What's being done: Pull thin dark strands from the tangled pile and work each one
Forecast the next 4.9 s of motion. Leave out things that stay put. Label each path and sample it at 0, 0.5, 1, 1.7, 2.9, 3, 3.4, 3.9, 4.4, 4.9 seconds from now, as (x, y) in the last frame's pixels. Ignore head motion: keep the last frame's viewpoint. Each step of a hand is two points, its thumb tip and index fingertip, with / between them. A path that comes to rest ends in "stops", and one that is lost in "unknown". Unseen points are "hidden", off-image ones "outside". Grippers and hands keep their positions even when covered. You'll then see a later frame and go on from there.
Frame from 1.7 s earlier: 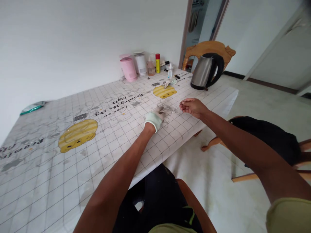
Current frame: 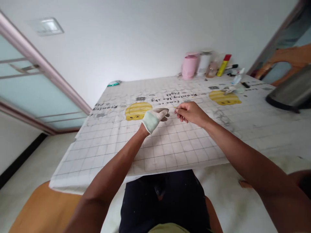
thin dark strand: (173, 109) (155, 113) (154, 114) (159, 114) (158, 113) (158, 114) (158, 111) (158, 112) (160, 113) (160, 116)
left hand: (167, 110)/(170, 110) (153, 112)/(156, 114) (153, 111)/(154, 113) (158, 114)/(161, 113) (157, 117)/(161, 116) (156, 116)/(160, 114) (155, 114)/(158, 111) (155, 114)/(158, 111) (158, 118)/(161, 115) (159, 120)/(164, 120)
right hand: (174, 112)/(176, 114) (154, 112)/(157, 117) (158, 118)/(152, 114) (160, 114)/(167, 120) (160, 113)/(159, 113) (159, 114)/(159, 111) (162, 112)/(157, 110) (160, 114)/(158, 107) (161, 113)/(159, 115) (162, 115)/(162, 119)

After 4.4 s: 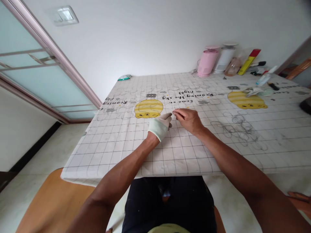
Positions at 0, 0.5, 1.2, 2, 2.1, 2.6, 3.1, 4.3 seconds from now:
left hand: (170, 118)/(173, 115) (171, 121)/(176, 121) (173, 120)/(177, 123) (173, 122)/(175, 124) (172, 120)/(175, 123) (171, 121)/(175, 120) (175, 119)/(176, 119) unknown

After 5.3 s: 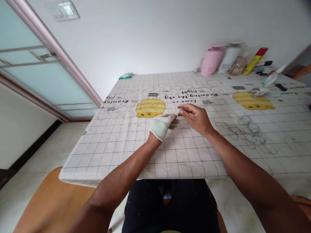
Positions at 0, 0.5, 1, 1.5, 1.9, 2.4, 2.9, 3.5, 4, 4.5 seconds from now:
thin dark strand: (177, 115) (177, 113) (177, 118) (174, 118) (179, 117) (178, 116) (175, 115) (174, 117) (176, 115) (172, 121)
left hand: (179, 115)/(175, 119) (177, 114)/(176, 117) (175, 114)/(177, 117) (172, 115)/(173, 118) (180, 119)/(179, 126) (175, 121)/(175, 126) (168, 119)/(169, 123) (168, 116)/(168, 123) (170, 113)/(170, 120) (169, 108)/(171, 115)
right hand: (180, 112)/(177, 109) (182, 110)/(178, 112) (177, 118)/(178, 121) (174, 118)/(177, 124) (178, 114)/(177, 117) (180, 112)/(179, 115) (181, 114)/(180, 117) (180, 118)/(178, 122) (181, 116)/(179, 119) (176, 122)/(172, 127)

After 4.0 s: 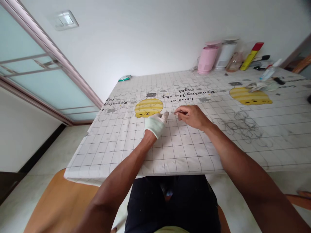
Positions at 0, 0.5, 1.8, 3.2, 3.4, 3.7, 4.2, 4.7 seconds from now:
thin dark strand: (172, 113) (168, 119) (208, 100) hidden hidden hidden hidden hidden
thin dark strand: hidden hidden hidden hidden (246, 111) (255, 110) (277, 108) (267, 110)
left hand: (166, 112)/(167, 119) (165, 107)/(167, 113) (191, 135)/(188, 140) (182, 131)/(179, 136) (180, 131)/(178, 133) (178, 131)/(178, 130) unknown
right hand: (176, 114)/(175, 117) (172, 120)/(168, 125) (207, 98)/(208, 99) (248, 109)/(252, 109) (248, 110)/(255, 104) unknown

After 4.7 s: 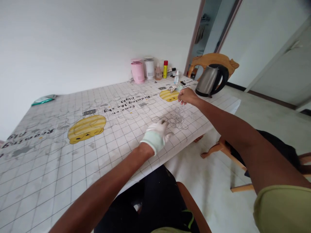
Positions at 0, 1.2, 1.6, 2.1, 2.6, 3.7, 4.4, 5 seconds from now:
thin dark strand: (177, 104) (183, 111) (190, 114) (189, 99) (164, 100) (101, 132) (102, 125) (102, 127)
left hand: (171, 133)/(168, 124) (194, 126)/(186, 121) (193, 125)/(185, 122) (183, 109)/(185, 113) (156, 102)/(156, 98) (97, 131)/(104, 133) (106, 133)/(109, 130) (103, 132)/(107, 126)
right hand: (176, 99)/(178, 98) (181, 109)/(184, 107) (188, 114)/(192, 112) (190, 92)/(193, 93) (165, 97)/(168, 99) (100, 130)/(105, 130) (102, 126)/(109, 132) (104, 128)/(100, 128)

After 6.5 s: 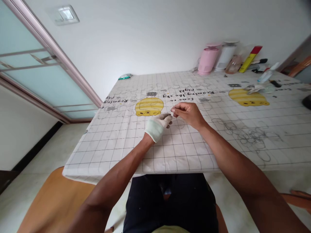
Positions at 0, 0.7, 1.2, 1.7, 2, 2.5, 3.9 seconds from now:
thin dark strand: (172, 113) (173, 115) (169, 117) (169, 117) (169, 118) stops
left hand: (170, 116)/(173, 117) (173, 119)/(175, 122) (173, 123)/(174, 127) (164, 120)/(164, 121) (163, 117)/(163, 119) (168, 116)/(166, 123) (166, 111)/(166, 114)
right hand: (172, 110)/(172, 112) (180, 99)/(173, 106) (168, 118)/(167, 116) (172, 115)/(174, 116) (173, 117)/(174, 118) (168, 125)/(169, 126) (171, 122)/(173, 124)

